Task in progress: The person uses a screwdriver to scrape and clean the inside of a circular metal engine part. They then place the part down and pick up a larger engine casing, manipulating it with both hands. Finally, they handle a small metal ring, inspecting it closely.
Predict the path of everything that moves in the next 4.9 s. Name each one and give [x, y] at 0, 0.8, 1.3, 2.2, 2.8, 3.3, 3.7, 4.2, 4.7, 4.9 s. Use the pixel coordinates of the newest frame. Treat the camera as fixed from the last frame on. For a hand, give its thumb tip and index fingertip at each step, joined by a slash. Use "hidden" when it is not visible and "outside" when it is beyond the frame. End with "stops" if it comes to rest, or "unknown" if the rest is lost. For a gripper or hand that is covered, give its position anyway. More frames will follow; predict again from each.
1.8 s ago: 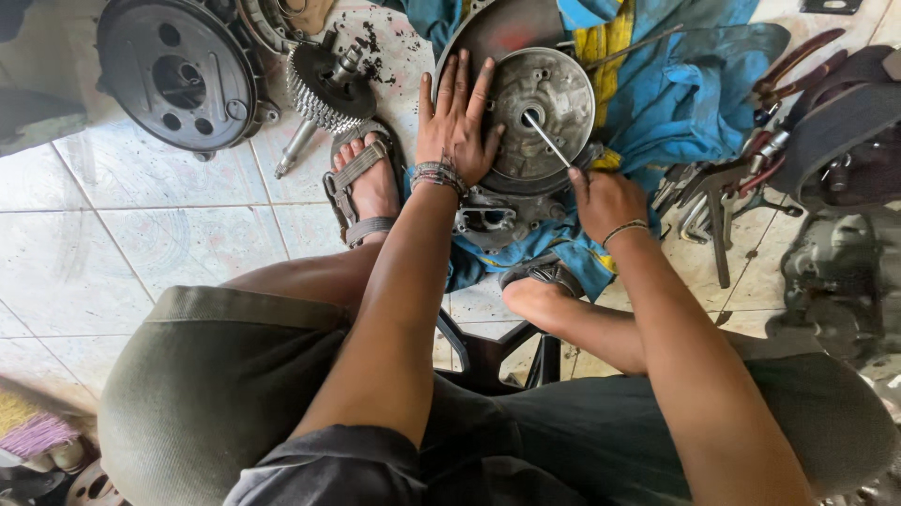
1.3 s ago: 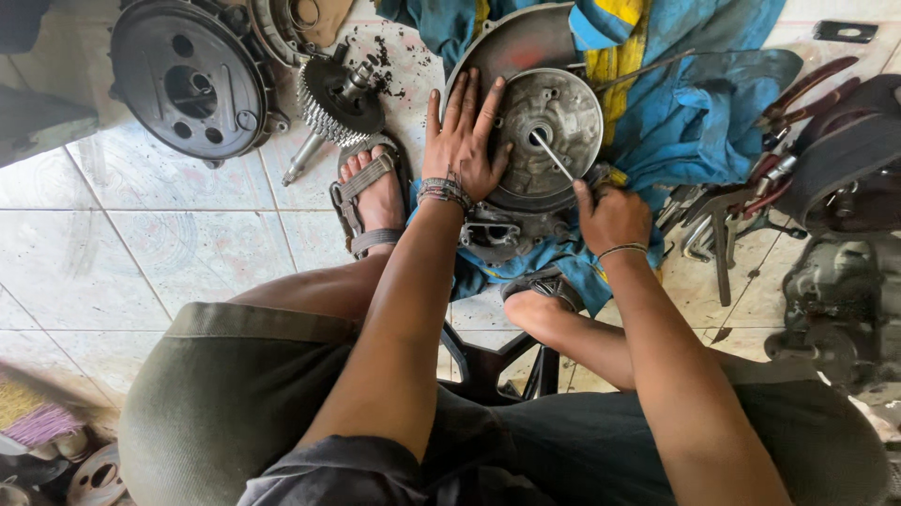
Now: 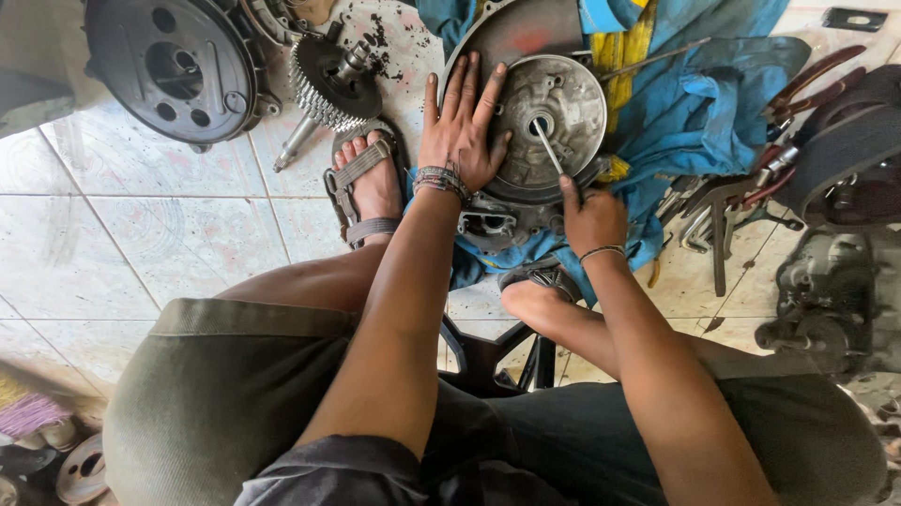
long thin screwdriver: [558, 166] [567, 174] [564, 175] [565, 172] [564, 170] [571, 157] [560, 167] [601, 165] [592, 179] [592, 179]
small metal seal ring: [539, 125] [539, 125] [539, 125] [539, 125] [539, 125] [542, 108] [541, 92] [539, 69] [670, 241] [741, 382]
left hand: [512, 133]/[502, 65] [512, 132]/[501, 66] [509, 134]/[499, 67] [509, 134]/[498, 71] [508, 130]/[497, 65] [506, 126]/[495, 63] [523, 127]/[521, 111] [541, 83]/[524, 66] [662, 309]/[650, 287] [754, 470]/[748, 454]
right hand: [565, 179]/[577, 215] [575, 188]/[581, 218] [568, 187]/[574, 212] [570, 187]/[576, 215] [569, 185]/[571, 212] [569, 179]/[567, 203] [566, 188]/[572, 220] [613, 214]/[619, 195] [641, 265]/[655, 223] [761, 375]/[771, 332]

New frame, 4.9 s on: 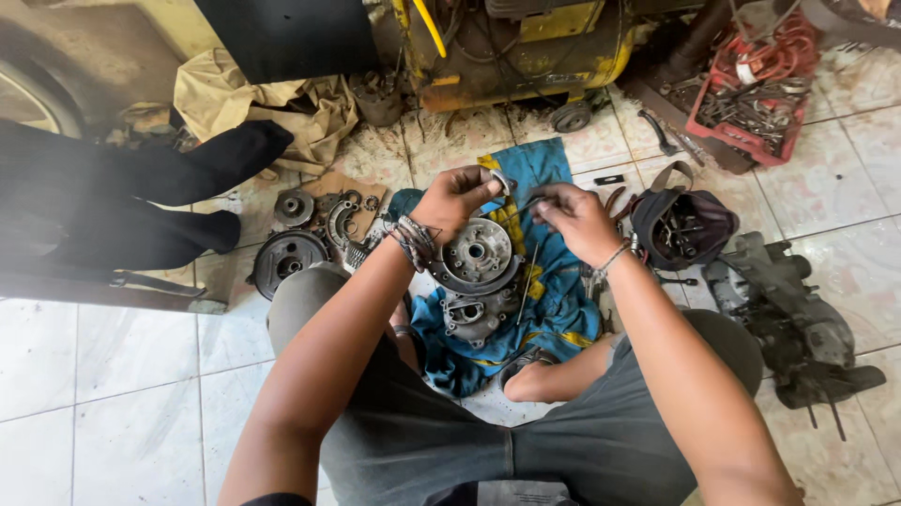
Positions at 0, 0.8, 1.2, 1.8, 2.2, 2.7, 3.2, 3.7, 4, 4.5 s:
small metal seal ring: [498, 183] [519, 183] [519, 177] [523, 185] [523, 187] [523, 197] [523, 193] [521, 192] [523, 191] [520, 205]
left hand: [502, 188]/[505, 192] [500, 173]/[513, 169] [509, 175]/[511, 177] [513, 180]/[513, 184] [512, 178]/[513, 180] [518, 185]/[519, 183] [517, 191]/[515, 188] [513, 185]/[515, 184] [511, 178]/[516, 176] [517, 194]/[514, 194]
right hand: [540, 210]/[531, 195] [531, 190]/[528, 198] [539, 182]/[533, 191] [546, 179]/[540, 192] [540, 190]/[539, 187] [544, 194]/[542, 203] [533, 197]/[536, 197] [545, 193]/[543, 197] [543, 193]/[542, 191] [538, 207]/[539, 210]

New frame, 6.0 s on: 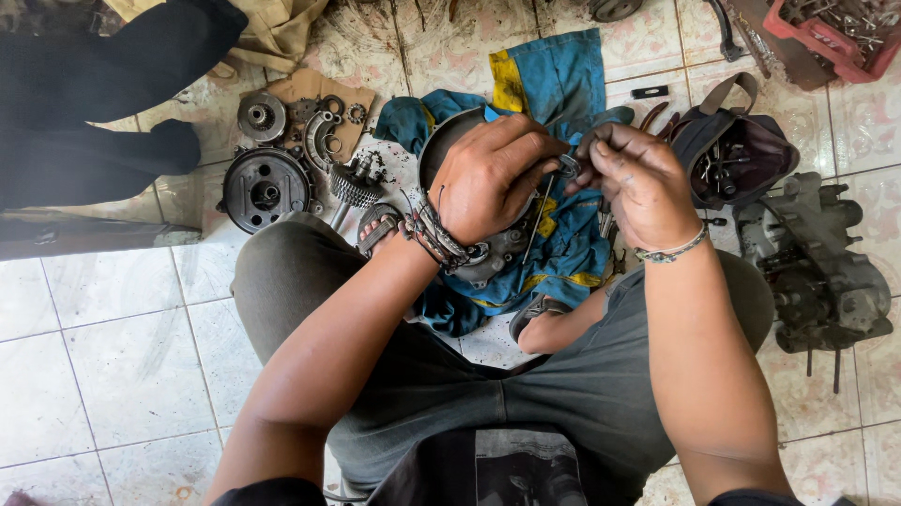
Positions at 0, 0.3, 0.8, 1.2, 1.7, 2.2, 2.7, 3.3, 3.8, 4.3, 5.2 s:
small metal seal ring: [569, 166] [565, 164] [566, 163] [562, 169] [551, 156] [549, 163] [549, 171] stops
left hand: [562, 161]/[561, 158] [562, 162]/[558, 161] [558, 155]/[558, 155] [557, 159]/[550, 153] [549, 145]/[546, 141] [555, 148]/[555, 141] [551, 156]/[544, 154] [545, 152]/[546, 147] [542, 160]/[538, 151] [543, 155]/[538, 148] [548, 157]/[545, 153]
right hand: [592, 148]/[577, 154] [572, 164]/[572, 172] [586, 155]/[576, 171] [574, 154]/[578, 178] [579, 153]/[574, 146] [564, 166]/[560, 178] [564, 175]/[563, 178] [563, 178]/[558, 183] [554, 179]/[552, 183] [560, 173]/[552, 180] [556, 183]/[554, 191]

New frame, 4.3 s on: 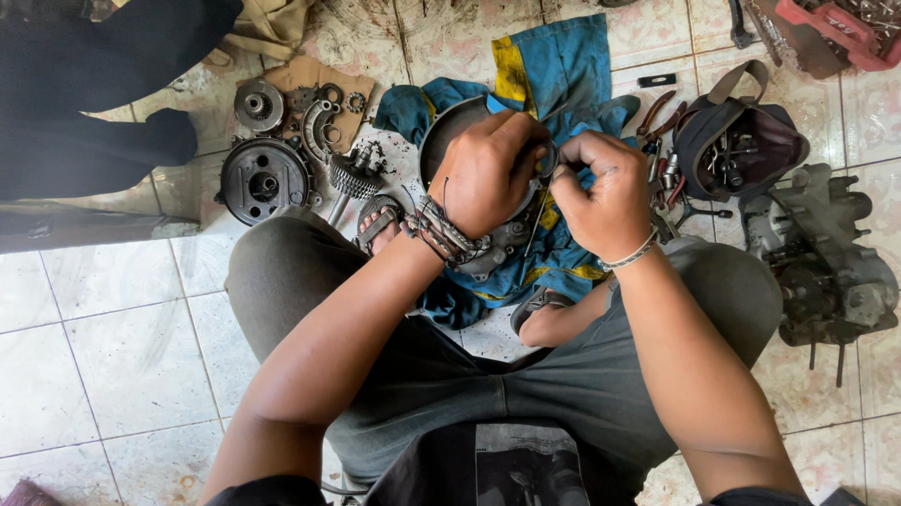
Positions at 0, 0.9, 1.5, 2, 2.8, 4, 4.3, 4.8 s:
left hand: [547, 145]/[542, 138] [553, 148]/[549, 144] [548, 153]/[546, 147] [548, 153]/[544, 149] [550, 154]/[543, 150] [555, 157]/[542, 164] [559, 159]/[541, 165] [554, 154]/[546, 157]
right hand: [564, 164]/[556, 172] [561, 175]/[558, 183] [559, 179]/[556, 185] [558, 173]/[556, 183] [554, 178]/[558, 189] [559, 185]/[559, 187] [563, 187]/[564, 187] [569, 185]/[561, 182]

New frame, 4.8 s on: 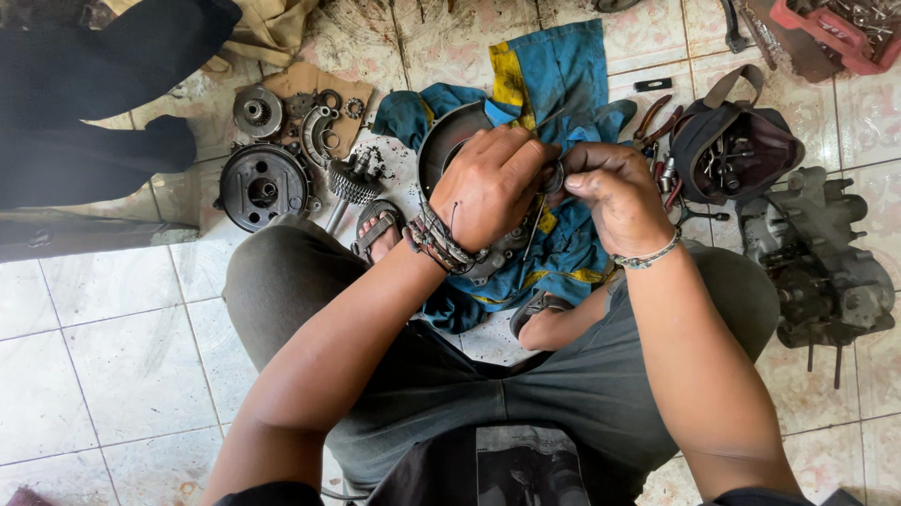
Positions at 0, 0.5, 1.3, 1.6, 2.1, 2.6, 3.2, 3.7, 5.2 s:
left hand: [552, 161]/[544, 164] [554, 162]/[549, 158] [552, 162]/[546, 158] [548, 150]/[552, 134] [540, 148]/[539, 141] [541, 145]/[549, 135] [542, 160]/[542, 152] [538, 150]/[544, 142] [536, 160]/[539, 149]
right hand: [567, 190]/[559, 188] [560, 190]/[554, 186] [557, 178]/[551, 181] [556, 160]/[556, 172] [557, 163]/[552, 173] [553, 172]/[549, 174] stops

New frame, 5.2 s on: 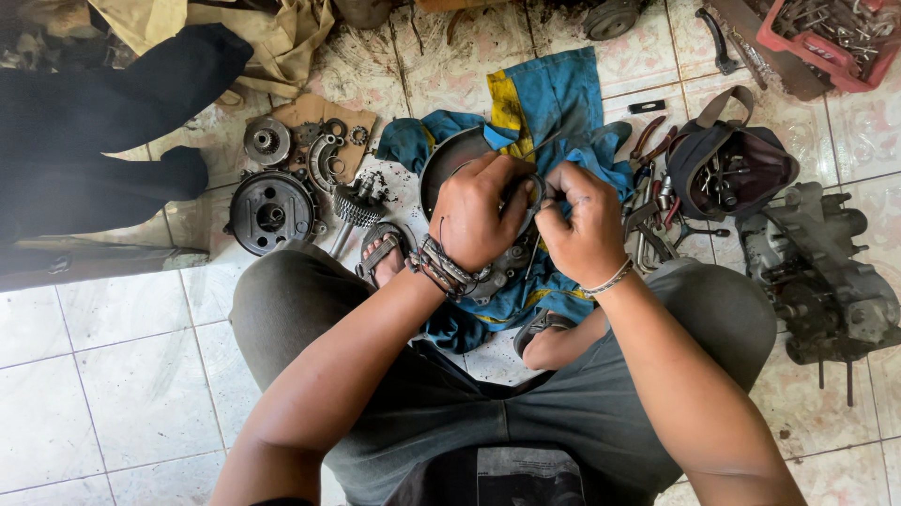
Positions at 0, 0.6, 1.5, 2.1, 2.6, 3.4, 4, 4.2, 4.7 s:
right hand: [550, 199]/[547, 203] [539, 203]/[539, 205] [546, 215]/[548, 206] [545, 214]/[546, 203] [544, 198]/[545, 198] [553, 194]/[547, 193] [560, 188]/[559, 198] [569, 184]/[564, 200] [534, 195]/[540, 196]

